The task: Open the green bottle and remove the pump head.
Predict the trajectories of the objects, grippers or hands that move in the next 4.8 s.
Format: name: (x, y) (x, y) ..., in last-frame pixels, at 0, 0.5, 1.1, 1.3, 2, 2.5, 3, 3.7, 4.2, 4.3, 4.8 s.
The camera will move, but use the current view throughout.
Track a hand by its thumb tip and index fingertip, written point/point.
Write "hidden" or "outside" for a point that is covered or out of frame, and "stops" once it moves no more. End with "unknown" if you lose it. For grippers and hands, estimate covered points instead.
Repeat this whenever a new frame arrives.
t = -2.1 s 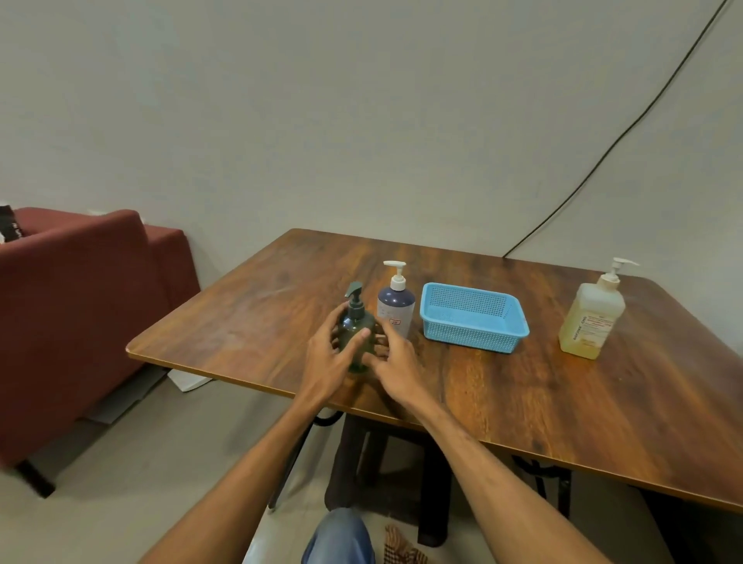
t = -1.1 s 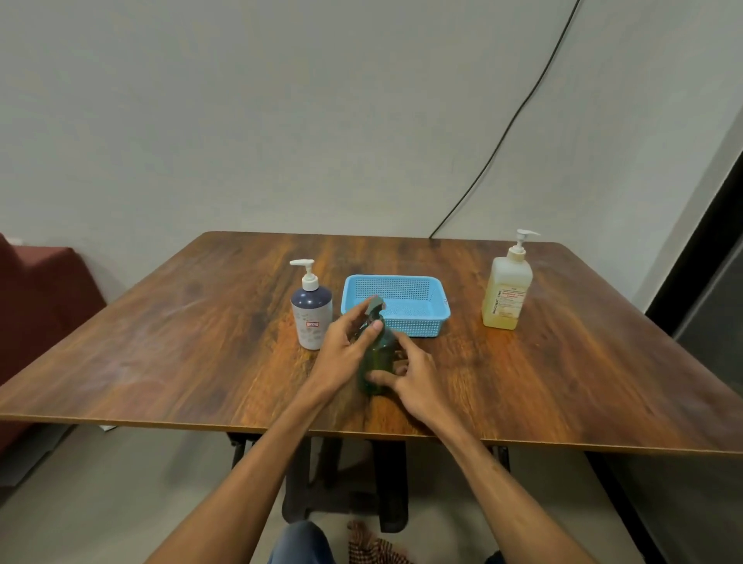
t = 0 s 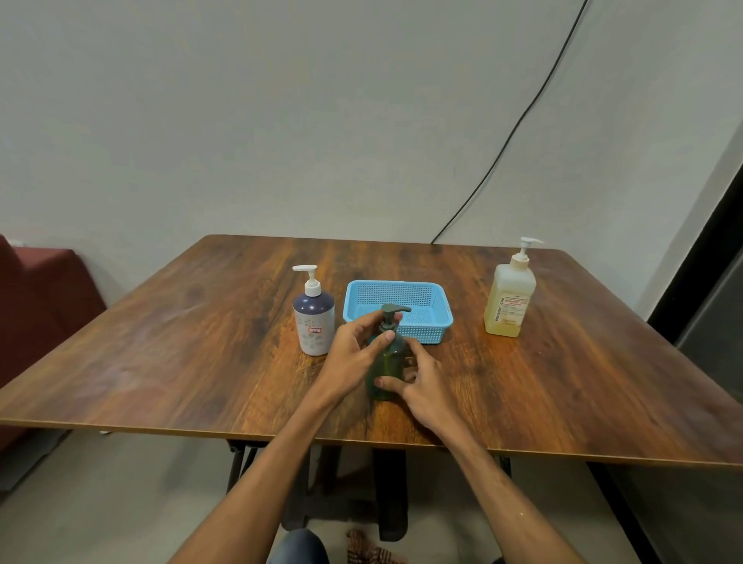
green pump head with yellow tube: (390, 316) (389, 310) (386, 313) (390, 316) (388, 312) (369, 252) (306, 281) (274, 372) (274, 387) stops
left hand: (390, 333)/(391, 308) (398, 331)/(383, 298) (393, 329)/(389, 302) (391, 332)/(389, 311) (403, 323)/(383, 310) (393, 258)/(364, 246) (327, 287)/(304, 270) (288, 375)/(277, 359) (284, 387)/(281, 378) (284, 386)/(281, 377) (294, 389)/(279, 372)

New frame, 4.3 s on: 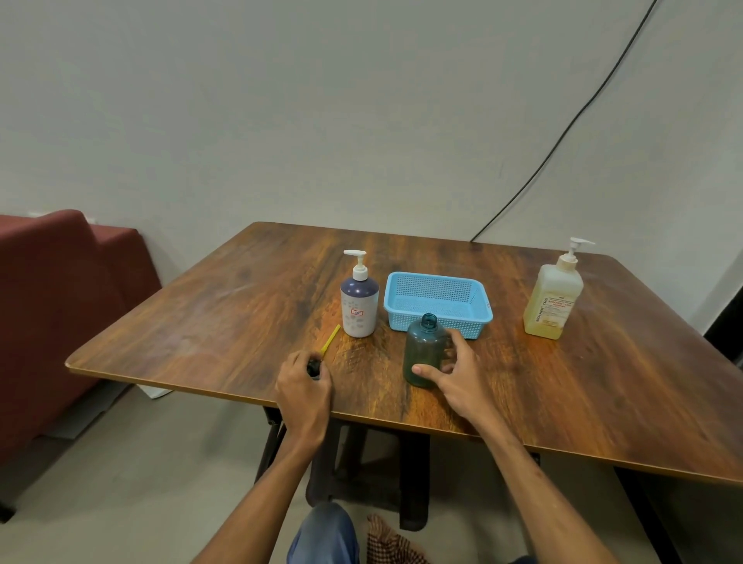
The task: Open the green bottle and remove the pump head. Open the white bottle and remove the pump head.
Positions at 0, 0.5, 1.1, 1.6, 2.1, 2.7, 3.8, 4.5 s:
white bottle with yellow liquid: (553, 301) (553, 301) (553, 301) (553, 301) (553, 301) (555, 299) (561, 365) (562, 366)
white pump head with white tube: (570, 255) (570, 255) (570, 255) (570, 255) (570, 255) (570, 255) (581, 311) (588, 309)
left hand: (327, 365)/(325, 356) (336, 368)/(323, 351) (367, 351)/(349, 325) (444, 331)/(430, 301) (546, 293)/(530, 267) (578, 291)/(548, 260) (584, 362)/(553, 316) (579, 361)/(551, 316)
right hand: (412, 366)/(436, 329) (412, 365)/(438, 326) (417, 370)/(447, 325) (477, 337)/(500, 303) (547, 307)/(572, 285) (548, 305)/(564, 274) (550, 378)/(574, 327) (571, 315)/(593, 303)

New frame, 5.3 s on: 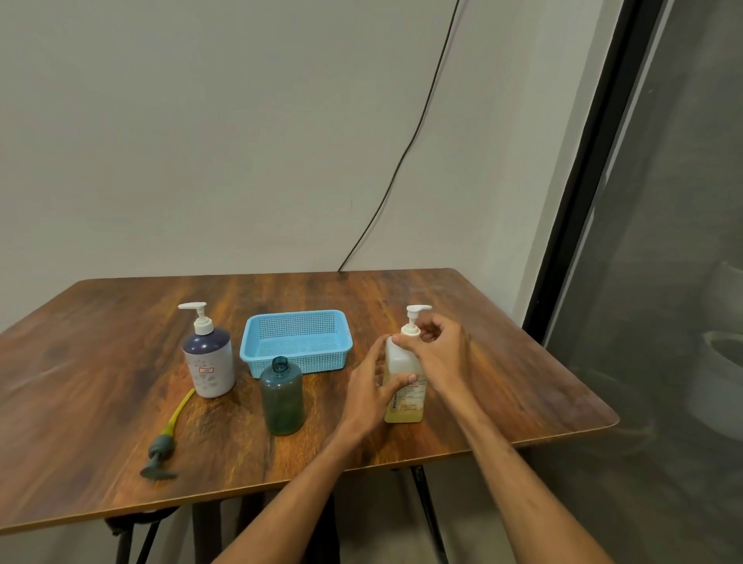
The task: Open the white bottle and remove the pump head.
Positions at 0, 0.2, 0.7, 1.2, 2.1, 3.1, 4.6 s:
white pump head with white tube: (412, 324) (411, 324) (410, 323) (411, 324) (412, 322) (450, 258) (449, 378)
right hand: (397, 337)/(409, 326) (406, 341)/(407, 326) (402, 335)/(406, 326) (402, 334)/(406, 324) (396, 330)/(411, 325) (443, 268)/(455, 246) (439, 380)/(447, 380)

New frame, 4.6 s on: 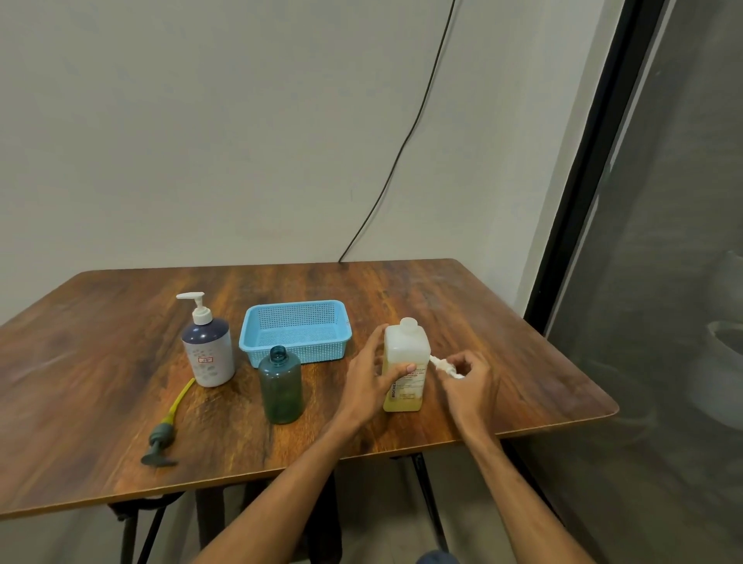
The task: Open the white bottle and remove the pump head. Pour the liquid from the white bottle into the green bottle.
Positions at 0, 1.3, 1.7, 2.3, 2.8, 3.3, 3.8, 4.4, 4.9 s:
green bottle: (281, 386) (281, 386) (281, 386) (279, 385) (278, 367) (277, 364) (277, 368) stops
white bottle with yellow liquid: (405, 367) (405, 368) (388, 372) (346, 368) (339, 356) (339, 343) (338, 338) stops
white pump head with white tube: (447, 367) hidden (433, 393) (433, 393) (433, 393) (433, 393) hidden hidden hidden
left hand: (413, 365)/(389, 326) (398, 376)/(369, 334) (361, 386)/(347, 355) (303, 389)/(254, 350) (298, 380)/(270, 335) (295, 379)/(270, 331) (292, 384)/(270, 334) stops
right hand: (438, 370)/(445, 370) (395, 391)/(415, 339) (373, 391)/(399, 345) (331, 389)/(357, 345) (328, 384)/(345, 327) (334, 368)/(343, 313) (348, 362)/(344, 310) (343, 356)/(340, 306) (343, 355)/(337, 305)

